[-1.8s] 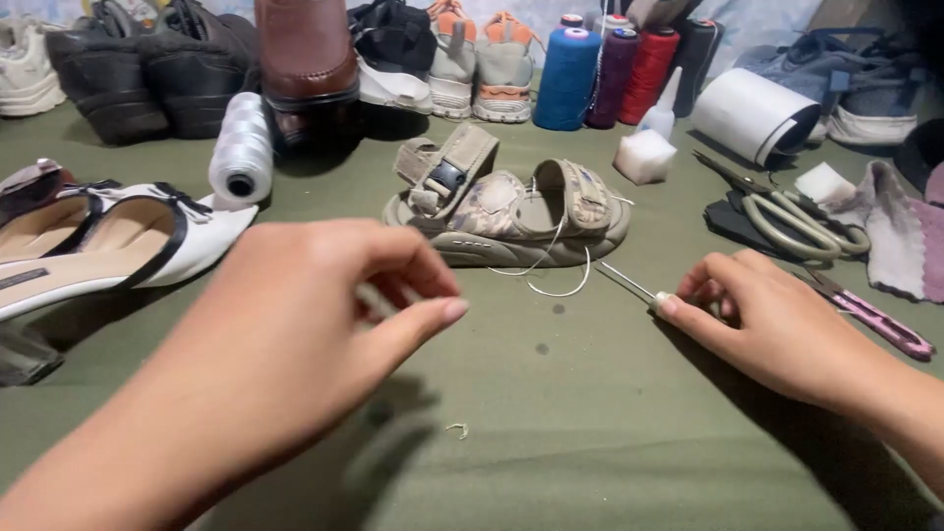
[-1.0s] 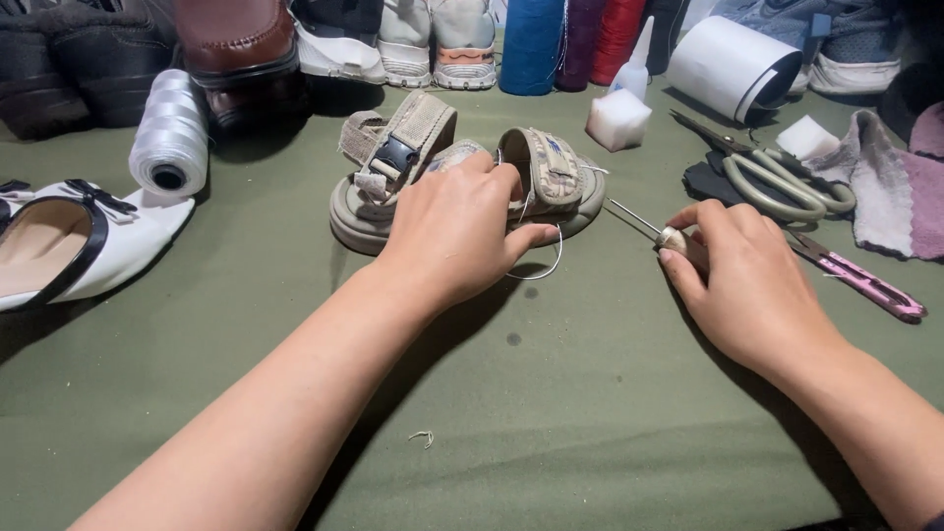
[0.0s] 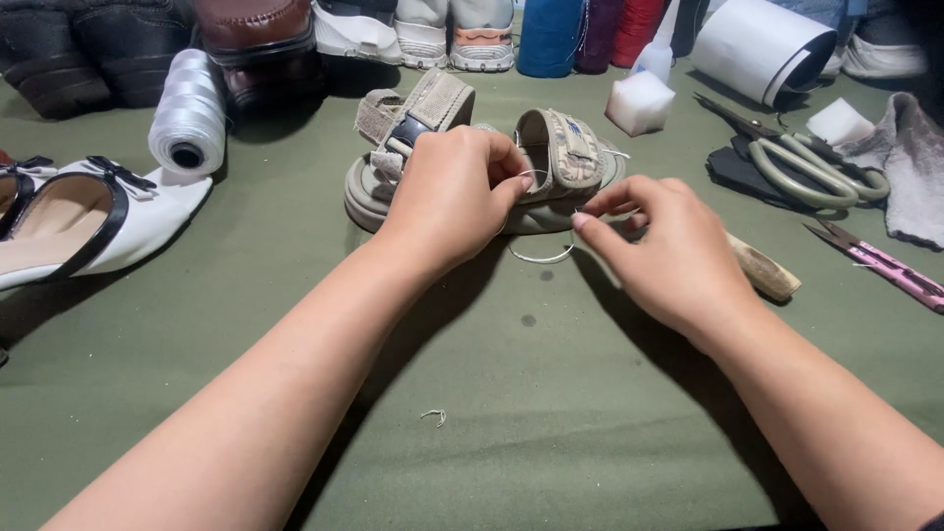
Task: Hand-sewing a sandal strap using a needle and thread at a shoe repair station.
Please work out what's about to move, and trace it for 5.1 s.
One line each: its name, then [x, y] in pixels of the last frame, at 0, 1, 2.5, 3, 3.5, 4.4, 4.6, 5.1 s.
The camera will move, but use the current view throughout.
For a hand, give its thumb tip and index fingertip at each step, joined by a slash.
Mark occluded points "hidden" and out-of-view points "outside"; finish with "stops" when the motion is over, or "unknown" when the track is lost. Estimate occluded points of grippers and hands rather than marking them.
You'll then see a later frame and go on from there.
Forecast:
beige strap sandal: [494, 177] [494, 177] [494, 177] [494, 177] [494, 177] [470, 171] stops
wooden-handled stitching awl: [740, 257] [640, 240] hidden hidden hidden [636, 275] [617, 270] [620, 276]
white sewing thread: [552, 258] [557, 260] [631, 259] [631, 259] [623, 255] [594, 211] [587, 215] [586, 215]
left hand: [520, 181]/[524, 182] [530, 115]/[520, 107] [445, 105]/[454, 76] [485, 188]/[496, 173] [504, 191]/[513, 176] [553, 186]/[546, 183] [552, 179]/[544, 178] [562, 184]/[543, 189]

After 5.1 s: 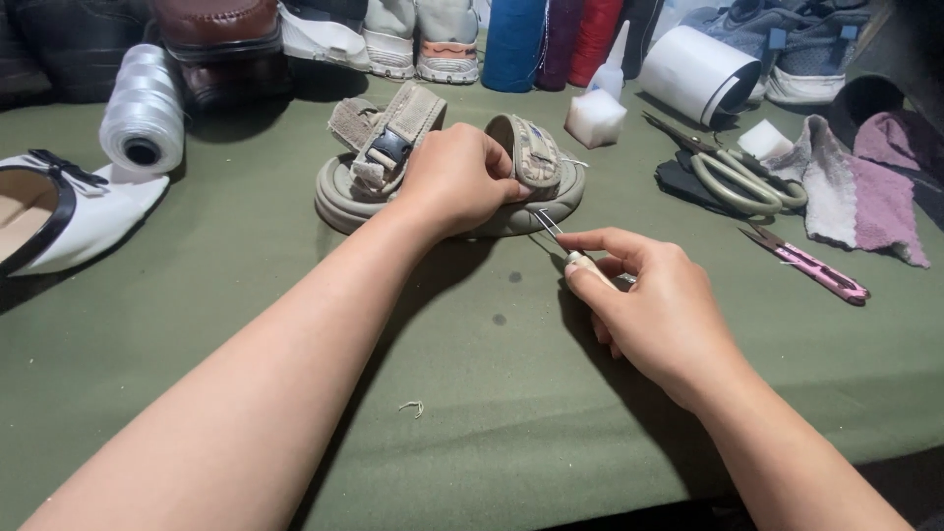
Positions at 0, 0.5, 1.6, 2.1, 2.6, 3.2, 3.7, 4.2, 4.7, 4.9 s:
wooden-handled stitching awl: [584, 267] [581, 270] [580, 272] [578, 269] [568, 255] [545, 220] [563, 226] [561, 232] stops
white sewing thread: [549, 220] [549, 220] [550, 221] [549, 220] [546, 222] [534, 237] [547, 242] hidden hidden hidden
left hand: [526, 191]/[509, 195] [524, 193]/[506, 190] [515, 199]/[508, 192] [512, 201]/[508, 186] [505, 204]/[512, 182] stops
right hand: [577, 269]/[550, 251] [575, 274]/[550, 255] [571, 280]/[559, 245] [571, 274]/[558, 243] [575, 272]/[558, 247] [583, 249]/[560, 240] [583, 230]/[566, 228] [575, 247]/[551, 239] [565, 230]/[549, 236] [574, 249]/[561, 245]

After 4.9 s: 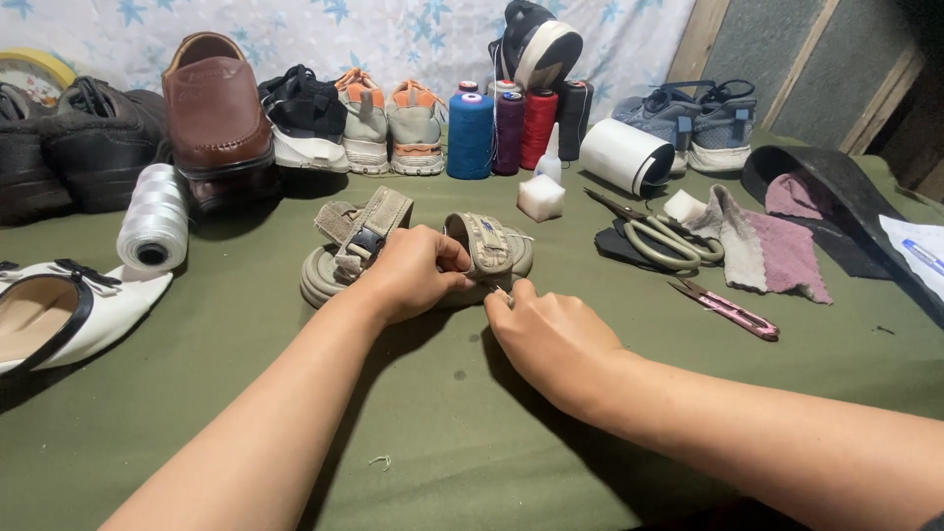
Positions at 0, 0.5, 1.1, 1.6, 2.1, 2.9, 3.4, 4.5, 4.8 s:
beige strap sandal: [419, 258] [419, 259] [418, 255] [423, 246] [428, 258] [442, 256] stops
wooden-handled stitching awl: [509, 299] [515, 304] [524, 310] [525, 314] [533, 309] [554, 311] [531, 316] stops
white sewing thread: hidden [611, 344] [611, 344] [501, 273] [511, 310] [519, 299] [511, 285] [506, 309] [503, 310]
left hand: [464, 282]/[471, 274] [463, 282]/[471, 273] [471, 281]/[469, 271] [469, 252]/[467, 251] [477, 273]/[472, 271] [487, 262]/[482, 261] [488, 253]/[477, 258] [486, 268]/[482, 269] [485, 268]/[481, 268]
right hand: [522, 312]/[513, 309] [510, 320]/[504, 307] [519, 315]/[516, 307] [518, 316]/[509, 294] [531, 307]/[523, 291] [544, 315]/[533, 292] [522, 302]/[515, 300] [530, 316]/[521, 309] [528, 317]/[525, 309]

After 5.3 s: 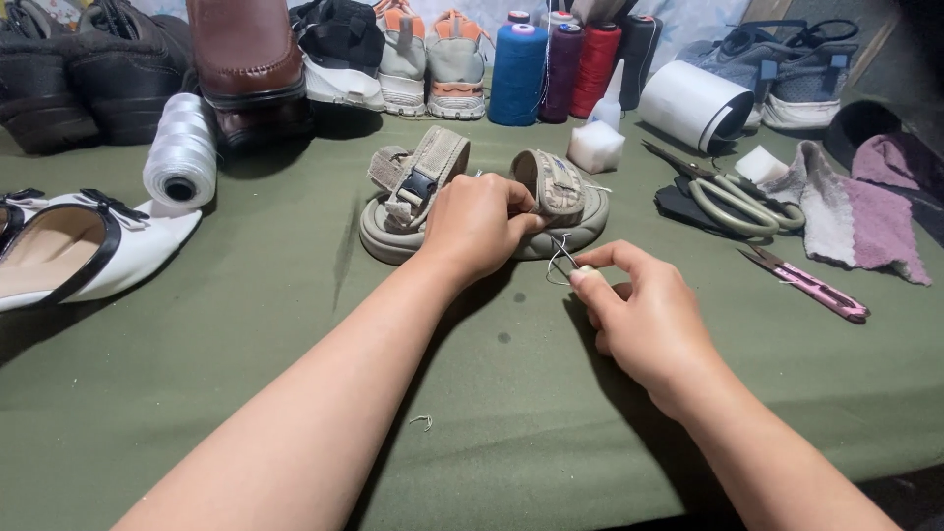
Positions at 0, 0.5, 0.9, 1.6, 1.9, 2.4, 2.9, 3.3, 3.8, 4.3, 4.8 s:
beige strap sandal: [484, 204] [490, 192] [491, 179] [489, 176] [490, 180] [491, 174] [487, 165] [488, 171] [495, 169] [486, 156] [482, 151]
wooden-handled stitching awl: [587, 279] [586, 260] [586, 241] [581, 240] [586, 243] [580, 238] [583, 232] [587, 245] [584, 248] [587, 231] [586, 219]
white sewing thread: [550, 267] [561, 239] [565, 206] [560, 200] [563, 225] [555, 223] [553, 215] [547, 223] [550, 222] [542, 215] [541, 213]
left hand: [533, 219]/[530, 218] [537, 202]/[528, 198] [533, 189]/[524, 181] [534, 200]/[518, 182] [535, 200]/[520, 185] [533, 193]/[516, 181] [530, 184]/[516, 168] [529, 185]/[522, 167] [526, 185]/[524, 169] [516, 171]/[517, 158] [509, 162]/[510, 150]
right hand: [584, 279]/[573, 271] [586, 259]/[574, 239] [581, 240]/[572, 222] [578, 236]/[569, 216] [577, 233]/[564, 220] [576, 229]/[565, 214] [572, 218]/[562, 205] [574, 214]/[564, 211] [574, 218]/[561, 209] [570, 201]/[562, 195] [567, 190]/[557, 185]

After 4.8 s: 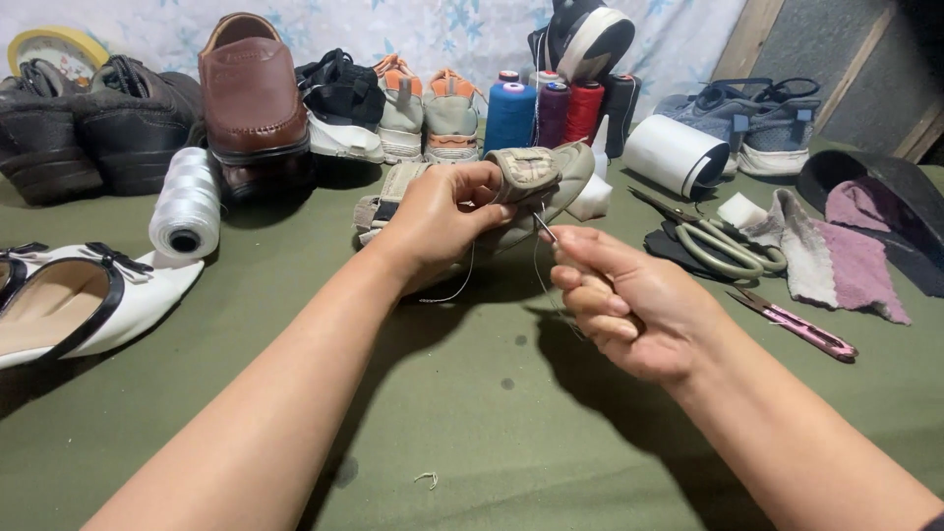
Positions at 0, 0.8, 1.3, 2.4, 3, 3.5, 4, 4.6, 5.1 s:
beige strap sandal: [479, 204] [475, 210] [473, 206] [475, 245] [479, 235] [452, 205] [453, 225] [449, 252] [450, 275]
wooden-handled stitching awl: [581, 268] [578, 253] [561, 246] [597, 305] [614, 317] [634, 314] [608, 319] [590, 323] [584, 328]
white sewing thread: [537, 263] [532, 270] [533, 273] [532, 307] [532, 303] [534, 301] [536, 299] [543, 304] [524, 300]
left hand: [505, 213]/[506, 202] [506, 219]/[509, 211] [504, 211]/[510, 204] [515, 265]/[523, 254] [519, 244]/[529, 235] [548, 193]/[556, 194] [473, 213]/[495, 213] [485, 225]/[488, 239] [468, 251]/[458, 219]
right hand: [562, 242]/[552, 236] [556, 256]/[555, 243] [554, 251]/[547, 232] [545, 260]/[568, 234] [577, 196]/[554, 223] [635, 177]/[574, 215] [595, 194]/[566, 232] [539, 282]/[548, 243] [492, 253]/[490, 263]

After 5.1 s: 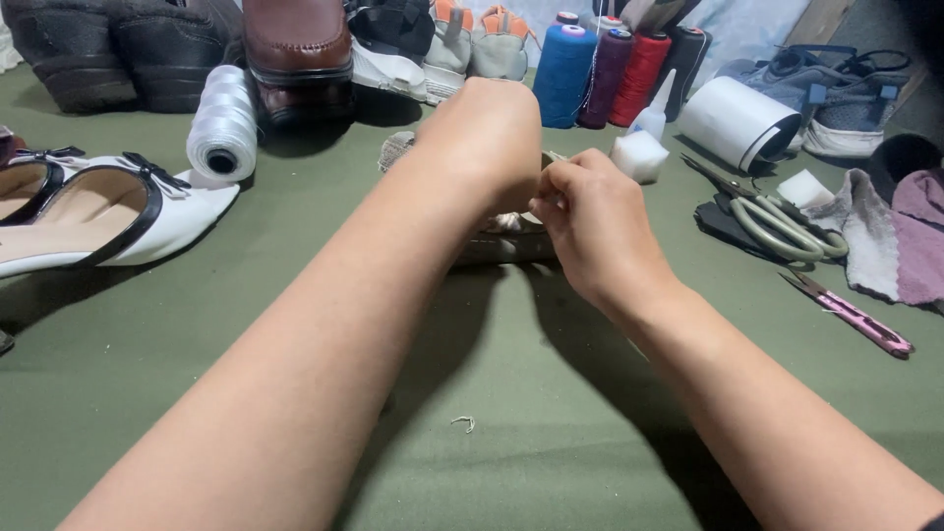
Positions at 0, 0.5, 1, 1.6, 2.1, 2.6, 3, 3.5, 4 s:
beige strap sandal: [494, 221] [504, 195] [489, 204] [496, 201] [492, 207] [497, 201] [490, 204] [503, 180] [504, 185]
wooden-handled stitching awl: [630, 290] [629, 293] [629, 293] [629, 293] [607, 264] [622, 270] hidden hidden hidden
white sewing thread: [572, 253] [553, 237] [548, 288] [562, 300] [560, 292] [561, 290] [564, 294] [572, 258] [579, 248]
left hand: [517, 197]/[508, 163] [512, 231]/[520, 223] [558, 254]/[542, 238] [565, 235]/[553, 237] [555, 226]/[545, 240] [563, 246]/[550, 238] [561, 219]/[553, 225] [584, 188]/[576, 198] [555, 181]/[552, 176]
right hand: [541, 203]/[537, 213] [498, 318]/[491, 314] [559, 131]/[612, 192] [600, 210]/[596, 225] [598, 266]/[616, 287] [613, 271]/[623, 273] [566, 187]/[609, 207] [603, 155]/[617, 178] [597, 159]/[611, 184]

